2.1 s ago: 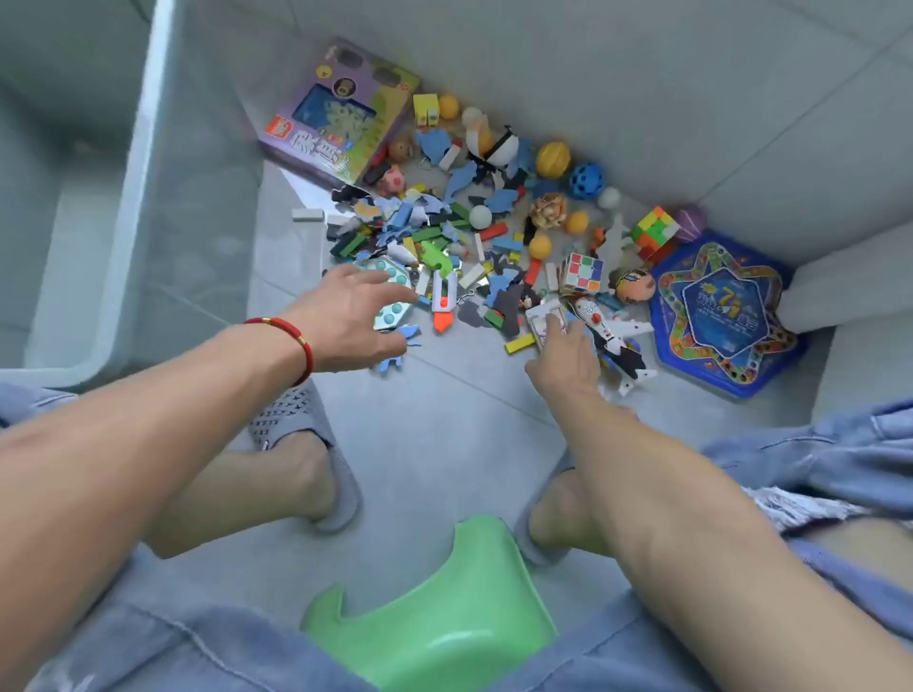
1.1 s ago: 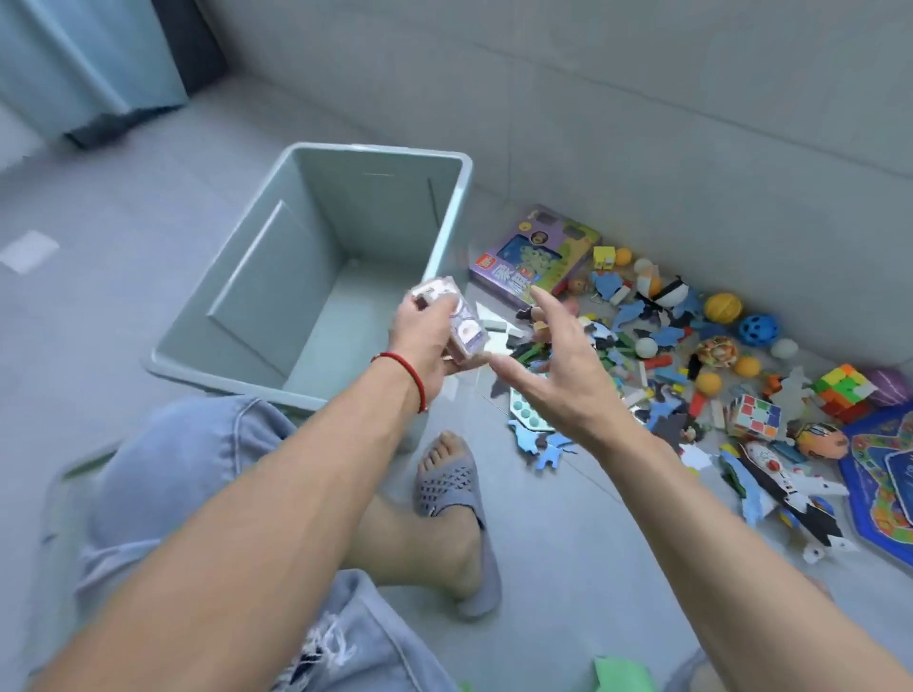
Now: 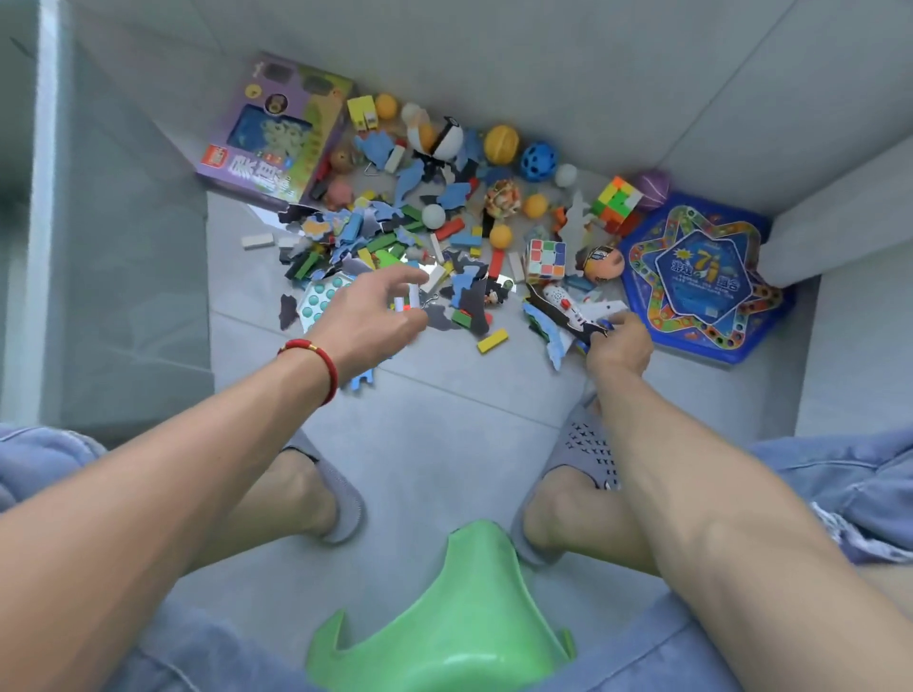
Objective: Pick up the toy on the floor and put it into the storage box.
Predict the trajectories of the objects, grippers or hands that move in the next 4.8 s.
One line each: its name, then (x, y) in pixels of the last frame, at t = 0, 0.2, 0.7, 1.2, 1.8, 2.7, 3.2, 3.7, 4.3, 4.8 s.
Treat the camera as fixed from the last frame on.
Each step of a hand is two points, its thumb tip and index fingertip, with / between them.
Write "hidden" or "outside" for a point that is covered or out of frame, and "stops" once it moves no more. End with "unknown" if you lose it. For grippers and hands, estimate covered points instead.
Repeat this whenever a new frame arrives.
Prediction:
long dark puzzle piece: (565, 315) (564, 316) (557, 325) (394, 306) (3, 327) stops
yellow and white toy airplane: (582, 310) (582, 310) (582, 310) (582, 310) (562, 318) outside (36, 337) stops
teal octagonal pop-it toy: (325, 301) (325, 301) (325, 301) (325, 301) (325, 301) (325, 301) (339, 310) (312, 299) (23, 223) (23, 223)
left hand: (417, 309)/(428, 269) (427, 321)/(436, 282) (426, 332)/(435, 298) (412, 327)/(417, 333) (105, 282)/(101, 262) outside (194, 349)/(195, 317) (224, 328)/(217, 330) (135, 263)/(124, 239) (273, 327)/(279, 308)
right hand: (599, 336)/(611, 322) (582, 338)/(611, 327) (592, 343)/(595, 328) (441, 352)/(442, 352) (583, 332)/(620, 322) (318, 343)/(316, 339) (362, 311)/(383, 290) (342, 308)/(337, 309) (399, 321)/(385, 330) (390, 301)/(405, 261)

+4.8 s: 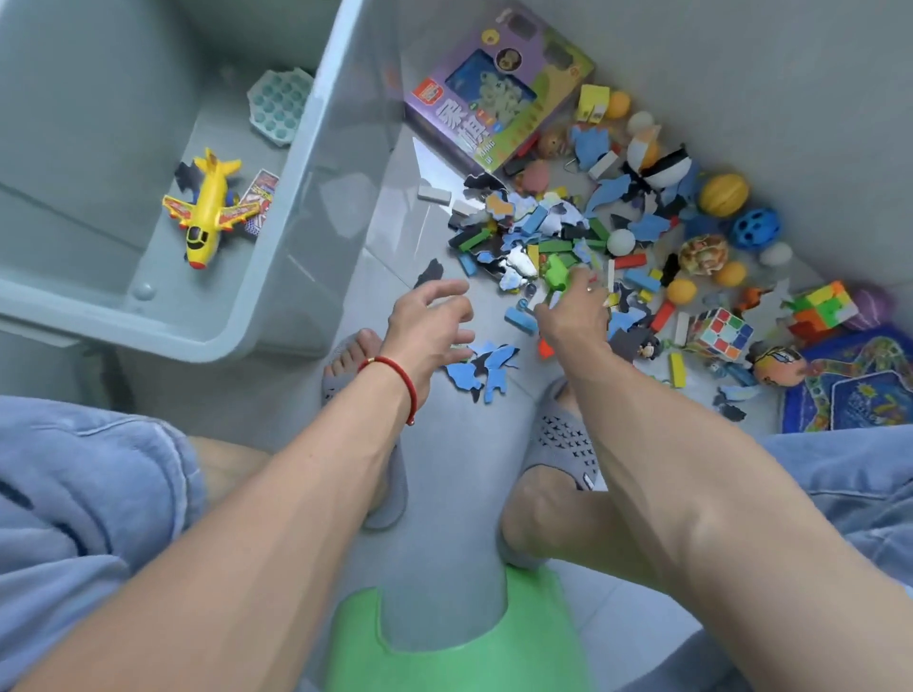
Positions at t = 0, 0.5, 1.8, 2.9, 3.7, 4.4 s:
white toy with orange tip: (549, 328) (529, 308) hidden hidden hidden hidden
white-edged Rubik's cube: (722, 334) (722, 334) (722, 334) (573, 304) (238, 96) hidden
peach cartoon face ball: (780, 365) (780, 365) (780, 365) hidden (457, 107) outside
left hand: (460, 309)/(468, 289) (480, 330)/(485, 308) (435, 240)/(429, 158) (667, 323)/(636, 297) (240, 57)/(250, 78) (516, 116)/(515, 107)
right hand: (546, 311)/(576, 277) (552, 305)/(565, 294) (628, 341)/(625, 346) (776, 328)/(782, 315) (499, 99)/(468, 126) (795, 254)/(804, 257)

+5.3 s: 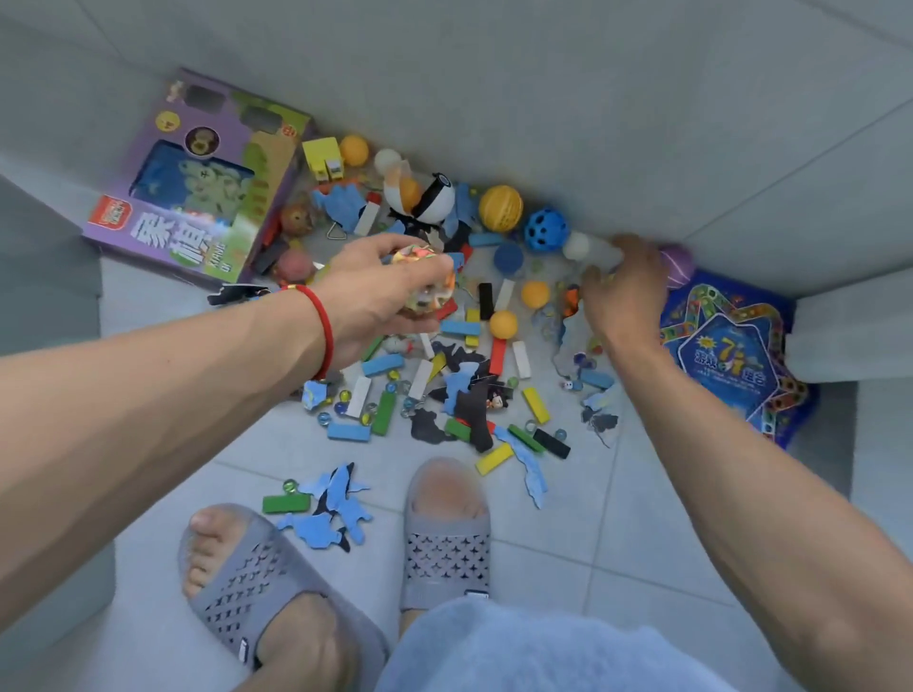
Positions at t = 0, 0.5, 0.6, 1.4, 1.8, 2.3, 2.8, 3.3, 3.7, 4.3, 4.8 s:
orange patterned ball: (424, 278) (257, 304) (134, 339) hidden hidden hidden hidden hidden hidden hidden hidden
bright stickerless puzzle cube: (616, 271) (601, 258) (519, 259) (59, 313) outside stops
white and black capsule ball: (421, 195) (421, 195) (421, 195) (421, 195) (405, 194) (381, 195) outside hidden hidden hidden hidden
purple ball: (675, 265) (675, 265) (675, 265) (675, 265) (675, 265) (675, 265) (675, 265) (675, 265) (632, 306) (491, 309) (366, 329)
large white puzzle piece: (589, 335) (589, 335) (589, 335) (589, 335) (589, 335) (589, 335) (589, 335) (589, 335) (589, 335) (589, 321) (588, 310)
left hand: (455, 265)/(437, 257) (316, 283)/(306, 293) (190, 301)/(199, 307) outside (261, 258)/(253, 237) (297, 250)/(289, 232) outside outside (470, 275)/(488, 270) (529, 284)/(509, 267) (410, 298)/(403, 304)
right hand: (591, 267)/(612, 243) (598, 251)/(612, 247) (516, 256)/(503, 263) (348, 299)/(358, 300) (417, 227)/(417, 161) (358, 220)/(387, 167) (17, 352)/(35, 273) (462, 375)/(463, 357) (639, 333)/(657, 296) (509, 310)/(507, 278) (582, 316)/(611, 309)

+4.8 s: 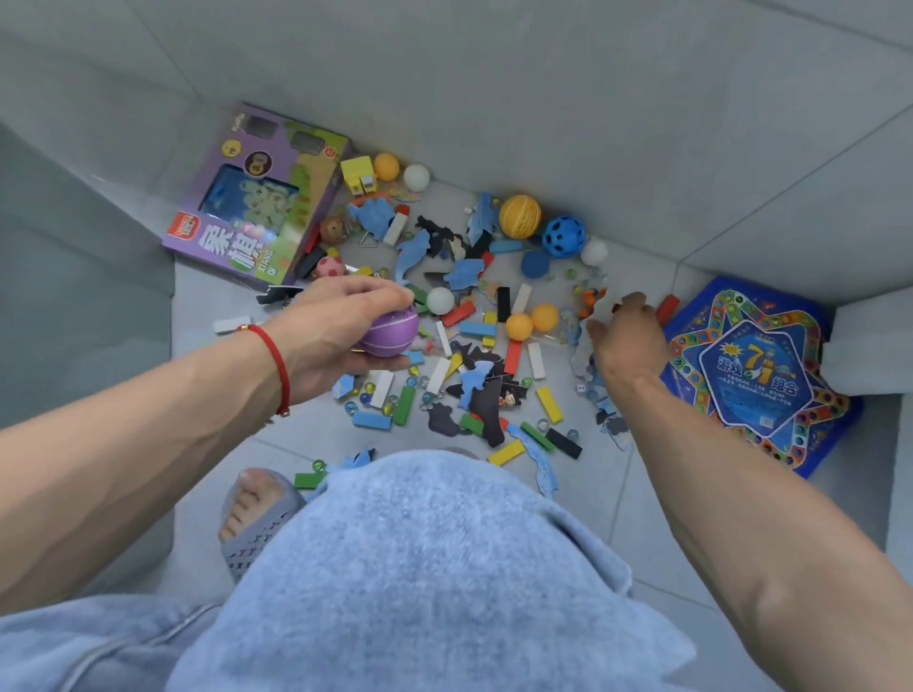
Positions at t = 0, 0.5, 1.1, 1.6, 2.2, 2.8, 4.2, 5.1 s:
purple ball: (388, 327) (166, 304) outside stops
large white puzzle piece: (601, 314) (301, 300) hidden hidden hidden hidden hidden hidden
small black puzzle piece: (247, 420) (247, 420) (247, 420) (260, 402) hidden hidden hidden hidden
green block: hidden hidden (285, 360) (285, 360) (294, 357) (276, 346) outside hidden
handful of puzzle pieces and blocks: hidden hidden (315, 336) (315, 336) (305, 323) (297, 292) hidden hidden
bunch of blue and black puzzle pieces: hidden hidden hidden hidden hidden hidden (338, 304) (355, 276)
left hand: (416, 296)/(412, 302) (42, 311)/(53, 316) outside (276, 432)/(253, 396) (270, 363)/(262, 350) (255, 353)/(250, 357) (324, 380)/(304, 330) (272, 330)/(280, 338)
right hand: (597, 320)/(628, 313) (326, 268)/(336, 278) (225, 359)/(253, 346) (314, 393)/(276, 321) (321, 352)/(296, 321) (324, 303)/(313, 303) (378, 326)/(340, 297) (365, 277)/(375, 284)

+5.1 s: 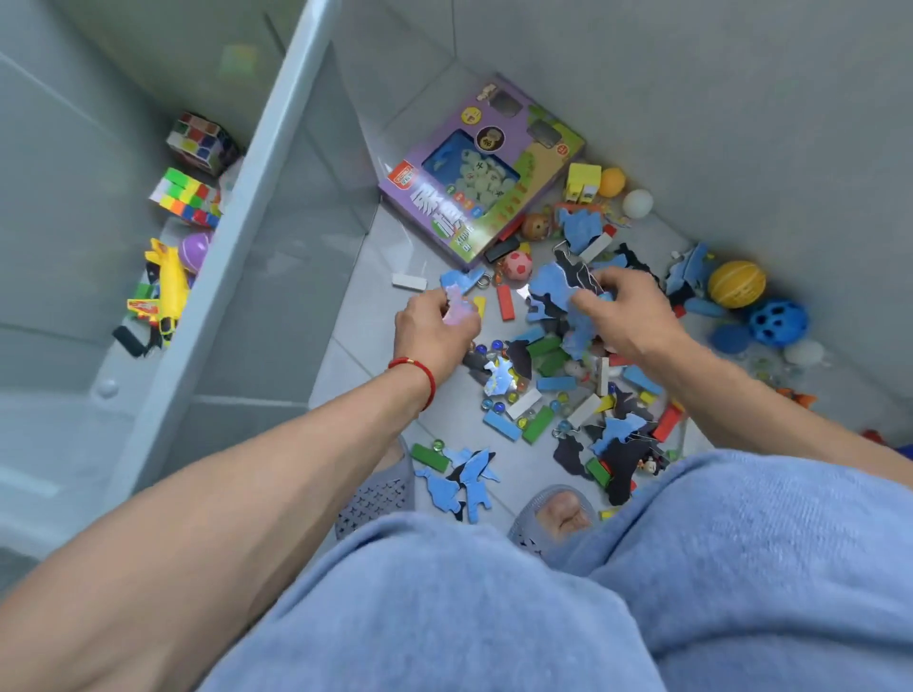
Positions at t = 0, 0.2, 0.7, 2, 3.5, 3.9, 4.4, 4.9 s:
small lilac puzzle piece: (456, 304) (390, 263) hidden (144, 284) stops
bunch of blue and black puzzle pieces: (565, 290) (512, 278) hidden hidden hidden hidden hidden hidden
green block with blue puzzle piece: (432, 467) hidden hidden (444, 469) outside hidden hidden hidden
blue and black puzzle pieces: (474, 481) hidden hidden (462, 469) (194, 253) hidden hidden hidden
left hand: (465, 310)/(466, 319) (399, 288)/(383, 257) outside (439, 469)/(444, 438) outside outside (449, 419)/(447, 402) (495, 442)/(478, 413)
right hand: (577, 295)/(580, 304) (514, 266)/(522, 286) (203, 178)/(231, 196) (469, 495)/(474, 453) (159, 259)/(204, 250) (243, 164)/(260, 220) (559, 442)/(560, 409) (487, 390)/(507, 341)

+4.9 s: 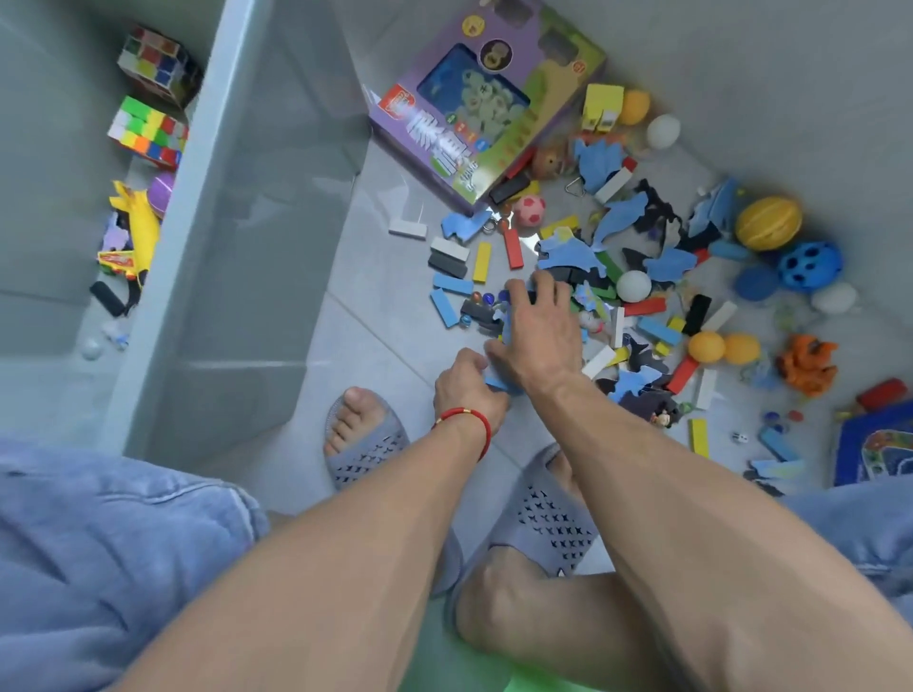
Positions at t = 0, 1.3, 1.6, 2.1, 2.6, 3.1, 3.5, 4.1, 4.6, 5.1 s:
handful of small flat puzzle pieces: (509, 322) outside outside hidden hidden hidden hidden hidden hidden hidden
white block: (532, 359) (532, 359) (532, 359) (532, 359) (530, 356) (534, 355) (525, 360) (204, 250) hidden hidden
green block: (548, 379) (548, 379) (548, 379) (548, 379) (537, 382) (537, 387) (569, 386) (349, 242) hidden hidden
left hand: (504, 398)/(485, 368) outside (267, 265)/(205, 202) (491, 418)/(492, 390) (508, 367)/(515, 350) (519, 369)/(514, 358) (515, 372)/(508, 362) (260, 300)/(233, 306) outside outside
right hand: (494, 344)/(515, 292) outside (514, 309)/(499, 312) (548, 414)/(563, 375) (533, 386)/(542, 366) (539, 389)/(545, 375) (556, 377)/(553, 377) (341, 206)/(303, 212) (367, 54)/(413, 100) (850, 519)/(824, 534)

